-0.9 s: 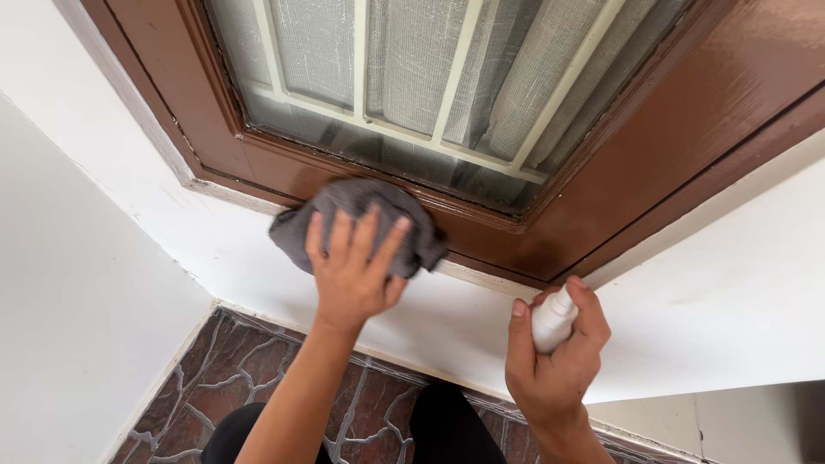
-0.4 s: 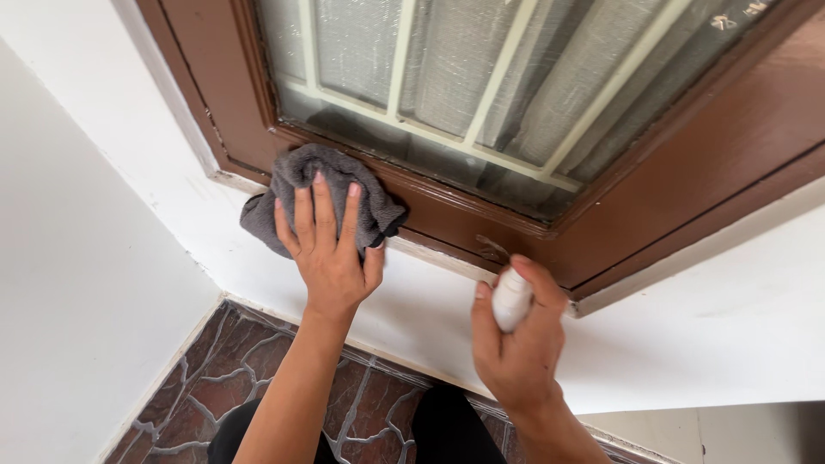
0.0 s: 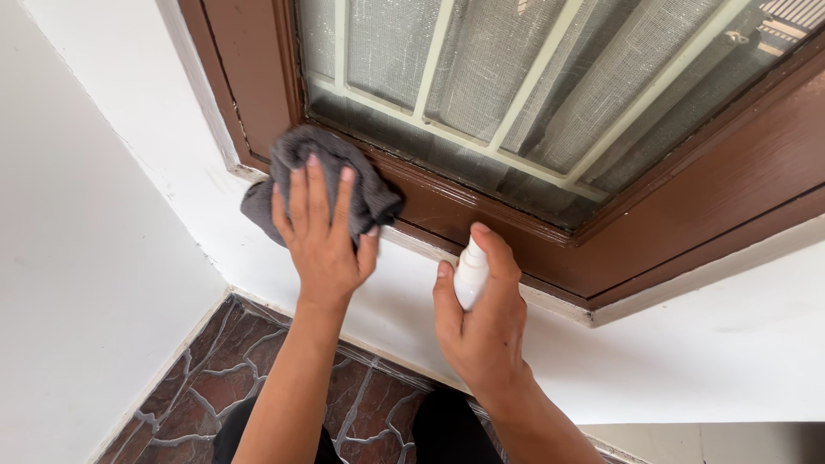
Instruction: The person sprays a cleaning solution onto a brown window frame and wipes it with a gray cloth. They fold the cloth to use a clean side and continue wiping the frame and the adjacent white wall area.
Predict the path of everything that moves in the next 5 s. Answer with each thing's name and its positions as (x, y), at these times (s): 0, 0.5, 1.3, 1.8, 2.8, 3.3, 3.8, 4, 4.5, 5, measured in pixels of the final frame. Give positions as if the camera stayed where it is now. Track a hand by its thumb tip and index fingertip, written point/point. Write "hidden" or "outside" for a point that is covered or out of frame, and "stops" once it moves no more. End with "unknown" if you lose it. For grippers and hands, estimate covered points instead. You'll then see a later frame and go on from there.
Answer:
gray cloth: (322, 187) (345, 195) (489, 259) (525, 271) (495, 277) (515, 272) (514, 280) (494, 262) (511, 275) (498, 279)
small white spray bottle: (470, 273) (579, 326) (624, 343) (663, 340) (647, 339) (652, 341) (655, 345) (651, 344) stops
left hand: (369, 220)/(346, 169) (392, 231)/(375, 181) (525, 304)/(545, 262) (559, 312)/(598, 287) (540, 319)/(558, 280) (552, 321)/(593, 286) (549, 332)/(584, 300) (538, 322)/(562, 271) (551, 325)/(582, 287) (550, 323)/(567, 291)
right hand: (445, 269)/(481, 231) (542, 326)/(606, 286) (585, 324)/(668, 323) (619, 318)/(726, 314) (606, 320)/(704, 314) (608, 327)/(708, 320) (612, 328)/(705, 320) (609, 327)/(702, 320) stops

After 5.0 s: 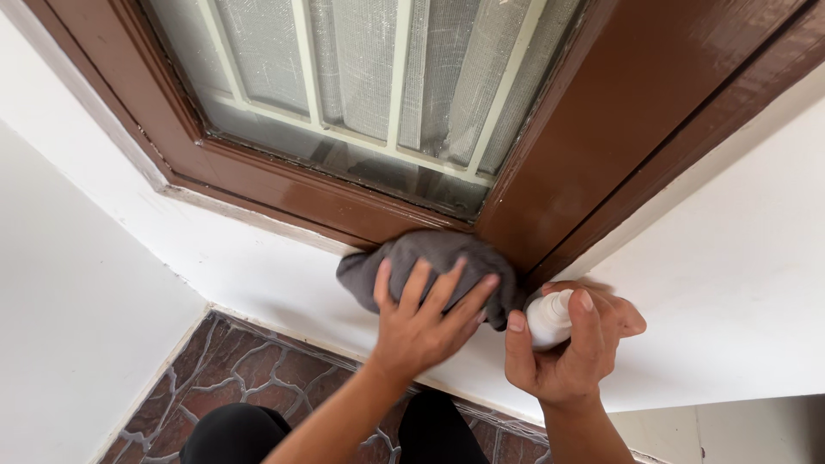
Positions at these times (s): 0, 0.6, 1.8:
gray cloth: (429, 273) (426, 278) (408, 261)
left hand: (486, 310)/(493, 277) (474, 300)/(490, 280) (455, 291)/(449, 254)

